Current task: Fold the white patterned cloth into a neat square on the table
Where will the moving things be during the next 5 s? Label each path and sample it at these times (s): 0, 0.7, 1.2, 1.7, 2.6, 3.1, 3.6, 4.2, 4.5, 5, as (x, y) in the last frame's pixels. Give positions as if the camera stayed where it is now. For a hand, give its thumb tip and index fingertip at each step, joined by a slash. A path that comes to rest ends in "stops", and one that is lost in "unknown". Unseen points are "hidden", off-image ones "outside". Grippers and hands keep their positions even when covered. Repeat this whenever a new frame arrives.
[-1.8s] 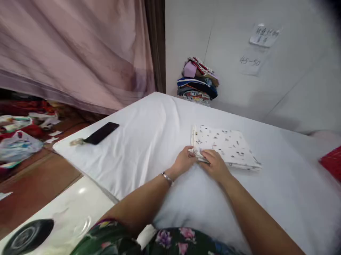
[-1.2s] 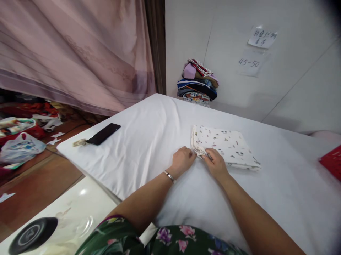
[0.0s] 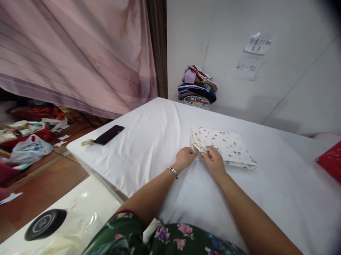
left hand: (196, 154)/(194, 157) (197, 157)/(192, 156) (199, 158)/(197, 158) (199, 156)/(197, 153) (199, 159)/(205, 157) (200, 158)/(195, 160) stops

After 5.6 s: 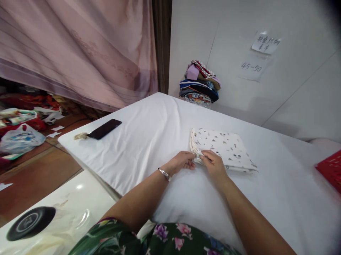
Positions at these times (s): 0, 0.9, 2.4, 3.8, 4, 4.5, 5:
white patterned cloth: (223, 149) (223, 149) (219, 146) (229, 164) (221, 165) stops
left hand: (198, 155)/(196, 159) (198, 160)/(198, 160) (199, 150)/(191, 138) (199, 124)/(198, 130) (204, 134)/(200, 134) (202, 137)/(197, 132) (197, 132)/(195, 134)
right hand: (202, 156)/(199, 157) (201, 159)/(198, 158) (239, 169)/(231, 155) (267, 149)/(267, 137) (244, 147)/(244, 144) (243, 148)/(243, 147) (243, 149)/(245, 147)

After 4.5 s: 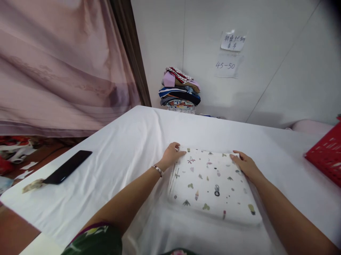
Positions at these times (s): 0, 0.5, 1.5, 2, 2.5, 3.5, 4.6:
left hand: (186, 152)/(180, 147) (180, 148)/(179, 149) (180, 167)/(174, 171) (178, 163)/(176, 170) (182, 160)/(177, 162) (185, 157)/(186, 147) unknown
right hand: (231, 155)/(232, 152) (232, 157)/(235, 152) (233, 158)/(235, 153) (233, 158)/(235, 153) (233, 158)/(235, 153) (233, 158)/(235, 152) (216, 164)/(217, 151)

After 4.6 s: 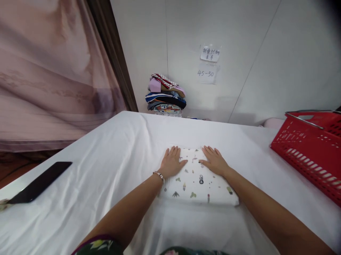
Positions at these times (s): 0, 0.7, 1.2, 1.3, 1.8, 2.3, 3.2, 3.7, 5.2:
white patterned cloth: (197, 176) (196, 176) (197, 178) (197, 178) (198, 174) (190, 157) (192, 167) (191, 171) (190, 170)
right hand: (201, 161)/(202, 149) (206, 155)/(203, 151) (207, 156)/(205, 154) (208, 155)/(205, 153) (214, 151)/(207, 140) (218, 172)/(210, 167) (216, 192)/(210, 181) (183, 182)/(179, 177) (165, 184)/(163, 180)

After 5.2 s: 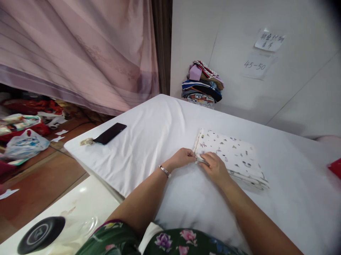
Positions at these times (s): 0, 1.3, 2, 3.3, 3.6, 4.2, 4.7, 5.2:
left hand: (195, 160)/(194, 161) (193, 158)/(193, 159) (192, 156)/(195, 158) (199, 137)/(199, 135) (198, 137)/(199, 135) (210, 142)/(210, 135) (208, 145)/(208, 138) (209, 144)/(208, 138)
right hand: (201, 162)/(199, 158) (204, 161)/(200, 159) (200, 164)/(199, 156) (202, 163)/(196, 157) (202, 164)/(196, 157) (200, 165)/(195, 156) (227, 169)/(224, 157) (247, 156)/(244, 148)

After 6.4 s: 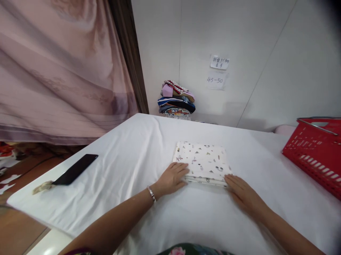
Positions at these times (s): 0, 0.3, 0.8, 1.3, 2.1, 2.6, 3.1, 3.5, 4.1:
white patterned cloth: (201, 163) (201, 162) (202, 163) (203, 160) (218, 159) (218, 183) (216, 182) stops
left hand: (185, 181)/(190, 170) (175, 175)/(188, 170) (182, 181)/(190, 170) (190, 177)/(200, 166) (185, 166)/(194, 155) (192, 156)/(190, 149) (191, 153)/(188, 150) (190, 153)/(188, 151) (195, 153)/(195, 155)
right hand: (233, 191)/(225, 179) (234, 187)/(222, 176) (236, 184)/(224, 173) (240, 175)/(227, 163) (257, 162)/(247, 149) (241, 153)/(235, 153) (232, 153)/(227, 151) (219, 160)/(216, 154) (211, 154)/(208, 156)

